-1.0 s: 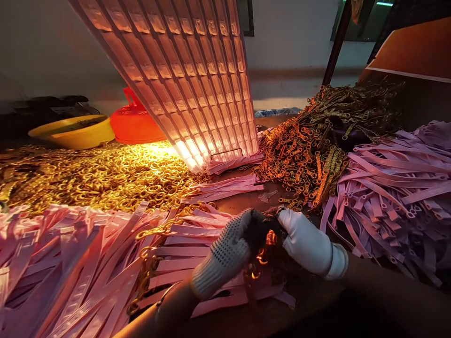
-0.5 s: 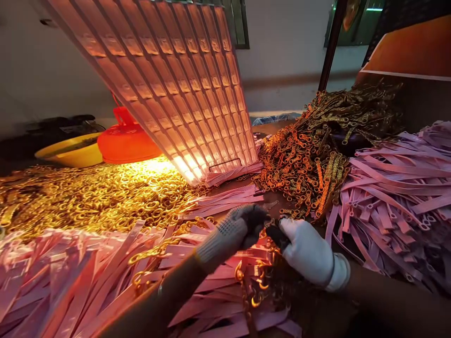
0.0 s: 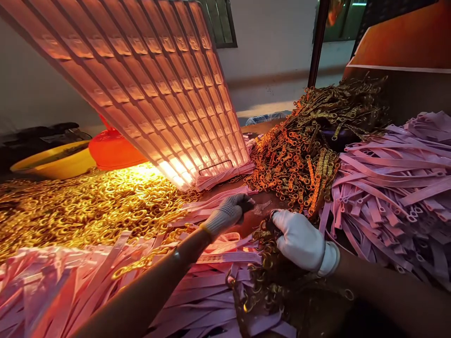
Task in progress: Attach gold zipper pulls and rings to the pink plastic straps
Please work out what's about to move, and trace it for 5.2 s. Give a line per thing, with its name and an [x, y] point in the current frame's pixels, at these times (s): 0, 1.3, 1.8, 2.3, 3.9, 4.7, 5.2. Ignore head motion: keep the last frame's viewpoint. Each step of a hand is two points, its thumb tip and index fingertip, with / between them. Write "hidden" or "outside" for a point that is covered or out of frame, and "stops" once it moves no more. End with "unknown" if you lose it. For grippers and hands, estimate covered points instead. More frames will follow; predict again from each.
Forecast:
gold zipper pull: [271, 223] [253, 249] [281, 229] hidden hidden hidden hidden
gold zipper pull: hidden hidden hidden hidden [264, 236] [273, 221] [273, 222]
small gold ring: [251, 201] [248, 244] hidden hidden hidden hidden hidden
left hand: [254, 208]/[250, 212] [247, 260]/[250, 268] [180, 245]/[181, 234] [219, 247]/[232, 235] [257, 226]/[262, 218] unknown
right hand: [280, 235]/[266, 228] [262, 262]/[261, 256] [298, 228]/[297, 227] unknown

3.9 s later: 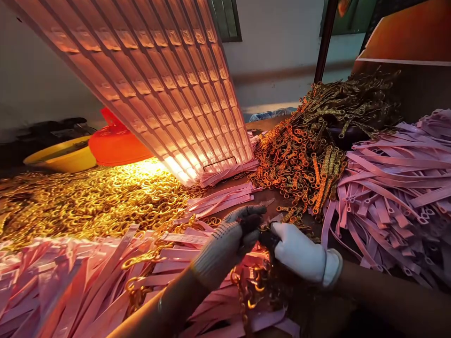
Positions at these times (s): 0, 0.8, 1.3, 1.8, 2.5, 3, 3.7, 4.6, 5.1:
gold zipper pull: [268, 233] [277, 218] [277, 219] [277, 215] [265, 233] [264, 239] [296, 216] hidden hidden
small gold ring: hidden hidden hidden [244, 196] [260, 235] [258, 241] hidden hidden hidden
right hand: [272, 245]/[270, 247] [283, 230]/[269, 223] [282, 231]/[269, 226] [288, 233]/[272, 227] [272, 241]/[268, 240] [276, 252]/[272, 247] [312, 212]/[311, 215] [309, 197]/[313, 201] unknown

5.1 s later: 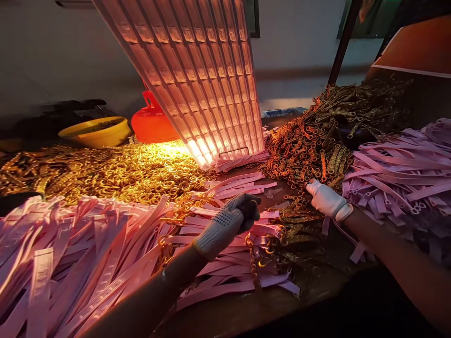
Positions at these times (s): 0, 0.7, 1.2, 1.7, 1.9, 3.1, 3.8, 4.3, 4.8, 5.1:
gold zipper pull: hidden [294, 200] [303, 216] [305, 219] [302, 212] [297, 189] [288, 197] [271, 219] stops
small gold ring: hidden hidden hidden hidden hidden hidden [266, 188] [267, 215] [267, 216] [268, 218]
left hand: [259, 203]/[259, 204] [268, 204]/[269, 204] [274, 212]/[274, 211] [283, 216]/[281, 215] [282, 215]/[278, 217] [277, 181]/[280, 184] [266, 188]/[262, 197] [268, 216]/[260, 231] [267, 224]/[265, 235] [269, 226]/[269, 234]

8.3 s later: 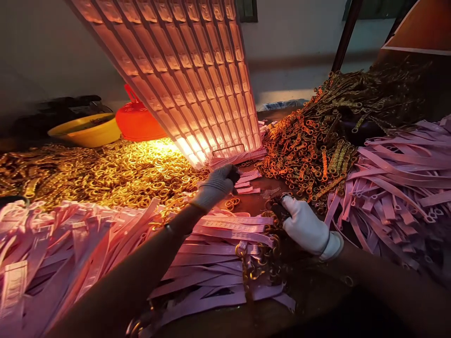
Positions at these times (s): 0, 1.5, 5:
gold zipper pull: [279, 205] [251, 237] hidden
left hand: [244, 179]/[244, 179] [247, 241]/[255, 245] [147, 151]/[144, 153]
right hand: [283, 217]/[270, 208] [261, 244]/[260, 243] unknown

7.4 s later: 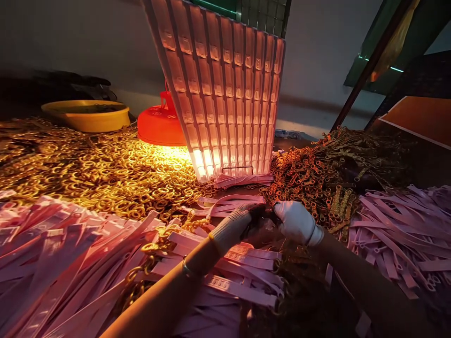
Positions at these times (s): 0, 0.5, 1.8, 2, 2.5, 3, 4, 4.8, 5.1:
gold zipper pull: [271, 214] [270, 208] [269, 212] [269, 218] [266, 228] [264, 230] [295, 234] hidden hidden
left hand: [266, 211]/[264, 217] [266, 213]/[262, 214] [251, 223]/[256, 219] [249, 224]/[253, 222] [261, 228]/[257, 233] [255, 239]/[258, 240] [257, 235]/[262, 233] [255, 231]/[263, 216] [261, 229]/[263, 222]
right hand: [271, 221]/[274, 218] [271, 213]/[264, 207] [274, 221]/[266, 216] [273, 226]/[265, 222] [275, 239]/[268, 232] [271, 237]/[266, 232] [296, 238]/[298, 238] [254, 231]/[254, 222] [249, 229]/[256, 221]

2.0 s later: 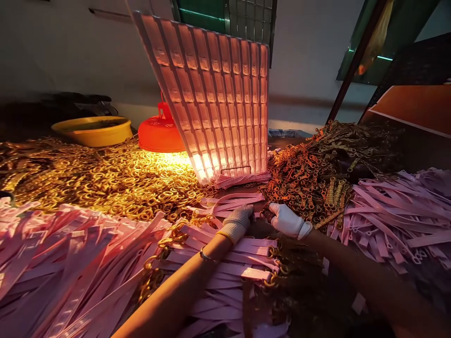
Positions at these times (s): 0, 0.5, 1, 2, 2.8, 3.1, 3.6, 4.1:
gold zipper pull: [266, 211] [263, 220] [262, 223] [291, 224] hidden hidden hidden hidden
left hand: [250, 220]/[253, 217] [258, 219]/[255, 225] [254, 231]/[257, 232] [255, 227]/[260, 226] [252, 222]/[259, 210] [257, 220]/[260, 215] [254, 215]/[251, 224] [256, 218]/[253, 225]
right hand: [270, 219]/[263, 216] [272, 229]/[266, 224] [269, 228]/[264, 224] [293, 228]/[295, 228] [252, 222]/[251, 216] [246, 221]/[253, 214] [256, 213]/[258, 209] [268, 227]/[261, 224]

